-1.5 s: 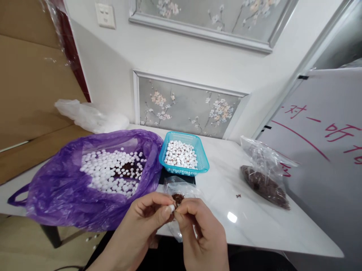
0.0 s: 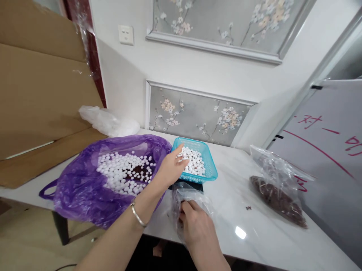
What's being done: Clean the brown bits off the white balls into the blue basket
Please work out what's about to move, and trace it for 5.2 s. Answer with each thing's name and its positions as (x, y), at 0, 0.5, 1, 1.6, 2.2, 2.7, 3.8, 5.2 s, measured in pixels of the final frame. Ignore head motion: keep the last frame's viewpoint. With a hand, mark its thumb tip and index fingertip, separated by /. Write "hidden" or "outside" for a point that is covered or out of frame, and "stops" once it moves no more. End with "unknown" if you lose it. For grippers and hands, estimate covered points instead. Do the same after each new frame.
small white ball: hidden hidden hidden (185, 206) (185, 209) (183, 211) (174, 177) hidden
left hand: (185, 162)/(182, 148) (131, 179)/(135, 183) (133, 176)/(137, 178) (182, 202)/(184, 206) (184, 206)/(181, 208) (181, 209)/(178, 209) (174, 176)/(173, 172) (146, 176)/(149, 176)
right hand: (183, 213)/(175, 214) (184, 213)/(177, 219) (190, 206)/(187, 210) (191, 213)/(187, 216) (189, 215)/(185, 219) (187, 212)/(182, 218) (182, 218)/(173, 210) (188, 215)/(175, 210)

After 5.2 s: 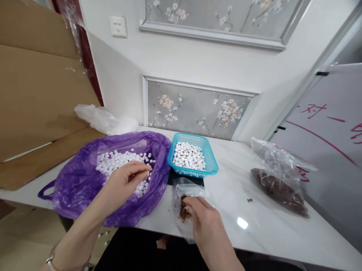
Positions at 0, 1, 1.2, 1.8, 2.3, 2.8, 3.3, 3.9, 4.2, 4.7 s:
small white ball: hidden (184, 201) (183, 203) (184, 205) (184, 210) (184, 211) (179, 206) hidden hidden hidden
left hand: (144, 173)/(147, 173) (182, 201)/(183, 197) (182, 203)/(182, 201) (181, 204)/(181, 203) (180, 210)/(181, 210) (181, 210)/(182, 211) (173, 206)/(176, 203) (182, 152)/(179, 141) (156, 166)/(162, 162) (139, 186)/(141, 194)
right hand: (188, 209)/(175, 205) (195, 206)/(195, 201) (191, 209)/(190, 210) (183, 212)/(188, 211) (181, 214)/(188, 214) (179, 212)/(186, 212) (203, 206)/(199, 205) (189, 213)/(177, 205) (185, 206)/(175, 205) (185, 205)/(177, 211)

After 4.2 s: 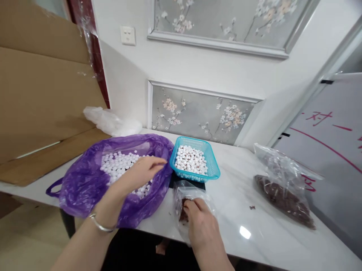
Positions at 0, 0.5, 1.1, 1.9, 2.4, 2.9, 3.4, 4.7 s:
small white ball: hidden hidden (173, 198) (184, 212) (183, 213) (184, 213) (175, 201) hidden
left hand: (159, 169)/(164, 165) (141, 188)/(143, 196) (166, 198)/(168, 194) (181, 209)/(181, 209) (181, 211)/(180, 213) (182, 213)/(182, 214) (174, 203)/(174, 197) (140, 183)/(141, 189)
right hand: (186, 211)/(177, 209) (186, 210)/(179, 216) (187, 215)/(186, 216) (184, 216)/(187, 217) (182, 215)/(187, 218) (179, 212)/(187, 214) (210, 208)/(207, 209) (183, 209)/(179, 214)

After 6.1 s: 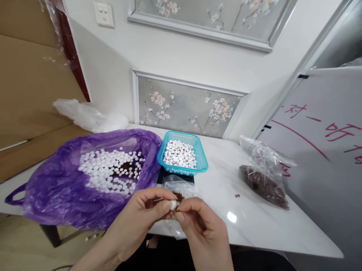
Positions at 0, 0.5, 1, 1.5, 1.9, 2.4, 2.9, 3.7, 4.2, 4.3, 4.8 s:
small white ball: (173, 205) (172, 208) (173, 211) (167, 199) (150, 184) hidden hidden hidden hidden hidden hidden
small white ball: hidden hidden hidden hidden hidden hidden hidden (168, 201) (174, 205) (174, 205) (173, 207)
left hand: (169, 202)/(170, 202) (169, 207)/(170, 207) (170, 211)/(171, 211) (162, 197)/(165, 195) (150, 189)/(147, 180) (165, 149)/(166, 138) (126, 187)/(133, 190) (166, 194)/(169, 207) (171, 200)/(174, 208) (171, 200)/(173, 207) (170, 204)/(171, 208)
right hand: (173, 211)/(174, 214) (171, 211)/(173, 216) (169, 212)/(175, 215) (193, 198)/(190, 201) (184, 207)/(172, 205) (172, 208)/(164, 211) (174, 205)/(165, 205) (181, 207)/(177, 214) (181, 207)/(176, 219) (181, 207)/(176, 219) (179, 207)/(173, 216)

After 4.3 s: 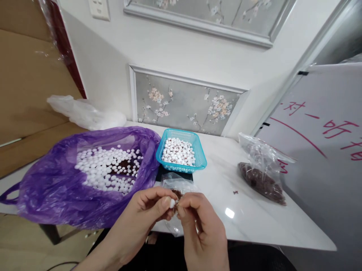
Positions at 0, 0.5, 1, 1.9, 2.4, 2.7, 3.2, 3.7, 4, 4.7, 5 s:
small white ball: (172, 203) (171, 205) (173, 204) (154, 189) (156, 181) (165, 155) hidden hidden hidden hidden hidden
left hand: (169, 198)/(172, 205) (168, 202)/(169, 206) (169, 201)/(170, 206) (152, 192)/(148, 192) (159, 188)/(155, 178) (165, 160)/(167, 156) (121, 173)/(128, 173) (122, 191)/(124, 198) (128, 182)/(131, 186) (164, 196)/(167, 192) (170, 197)/(172, 197)
right hand: (179, 205)/(174, 217) (177, 205)/(171, 213) (175, 203)/(170, 212) (191, 217)/(174, 207) (176, 206)/(166, 198) (169, 207)/(160, 203) (175, 200)/(166, 199) (180, 199)/(173, 199) (179, 199)/(175, 198) (180, 208)/(178, 208) (177, 210)/(174, 212)

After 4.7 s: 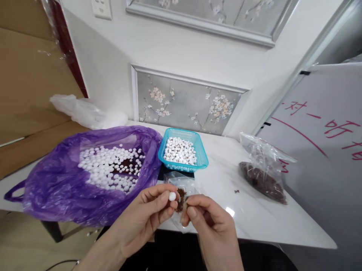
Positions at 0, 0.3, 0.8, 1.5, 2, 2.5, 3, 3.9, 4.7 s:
small white ball: (172, 196) (177, 198) (175, 200) (175, 201) (176, 202) (175, 202) (173, 199) (165, 201) (167, 204)
left hand: (167, 194)/(170, 191) (173, 195)/(175, 195) (173, 199)/(171, 197) (172, 201)/(170, 202) (173, 201)/(170, 202) (172, 201)/(169, 202) (169, 198)/(167, 197) (167, 205)/(164, 201) (167, 210)/(164, 202)
right hand: (183, 205)/(181, 206) (180, 207)/(177, 210) (180, 205)/(176, 214) (178, 202)/(176, 212) (177, 203)/(177, 211) (177, 202)/(176, 210) (173, 199)/(174, 200) (180, 204)/(174, 208) (178, 206)/(173, 212)

